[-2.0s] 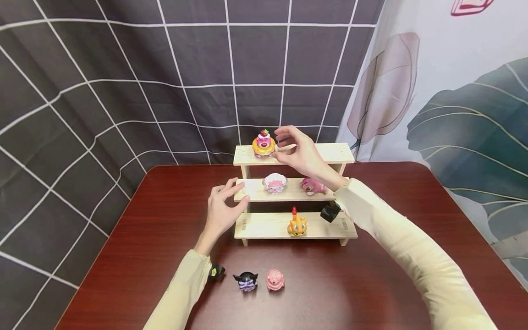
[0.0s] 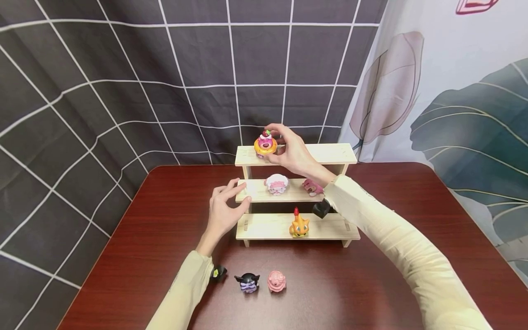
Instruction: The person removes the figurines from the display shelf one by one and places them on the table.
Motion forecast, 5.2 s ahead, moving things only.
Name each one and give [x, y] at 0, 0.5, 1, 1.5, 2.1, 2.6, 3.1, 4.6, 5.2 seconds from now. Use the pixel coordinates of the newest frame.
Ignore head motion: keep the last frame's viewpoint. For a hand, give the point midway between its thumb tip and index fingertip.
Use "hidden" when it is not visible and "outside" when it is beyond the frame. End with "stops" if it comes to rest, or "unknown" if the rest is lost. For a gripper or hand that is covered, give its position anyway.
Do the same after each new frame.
pink bear figurine in orange tart: [266, 146] [266, 145] [268, 146] [274, 147] [286, 152] [293, 157] [301, 163] [320, 185] [324, 195]
right hand: [268, 143] [269, 144] [271, 145] [277, 146] [289, 150] [296, 157] [304, 164] [324, 185] [330, 197]

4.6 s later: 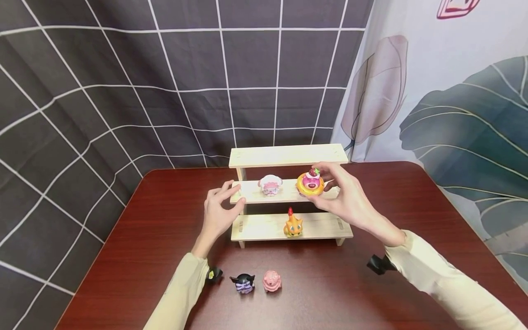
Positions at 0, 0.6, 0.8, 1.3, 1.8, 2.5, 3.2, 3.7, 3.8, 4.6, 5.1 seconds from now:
pink bear figurine in orange tart: [311, 184] [316, 194] [317, 197] [322, 206] [324, 216] [323, 230] [319, 245] [313, 255] [312, 258] [306, 269] [305, 272]
right hand: [315, 185] [322, 196] [323, 200] [327, 209] [329, 218] [328, 233] [324, 249] [318, 258] [317, 260] [310, 272] [308, 274]

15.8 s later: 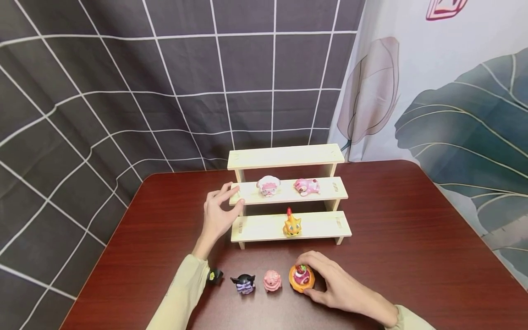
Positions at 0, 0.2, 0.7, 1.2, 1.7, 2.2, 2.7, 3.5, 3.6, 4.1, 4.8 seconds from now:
right hand: [303, 280] [303, 280] [301, 279] [301, 279] [300, 277] [303, 281] [305, 282] [309, 276] [312, 273] [328, 242] [330, 191]

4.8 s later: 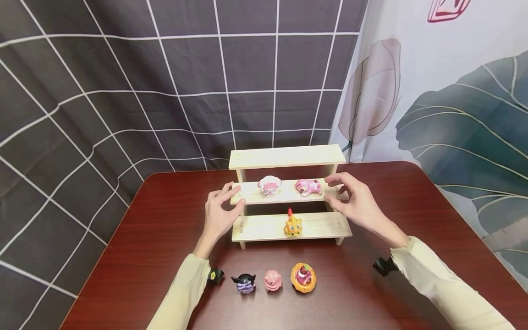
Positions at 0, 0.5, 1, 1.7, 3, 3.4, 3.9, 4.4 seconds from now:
pink reclining bear figurine: [309, 187] [309, 187] [308, 187] [309, 187] [315, 193] [322, 200] [327, 216] [332, 230]
right hand: [331, 191] [323, 186] [316, 186] [312, 188] [321, 194] [327, 203] [333, 218] [337, 232]

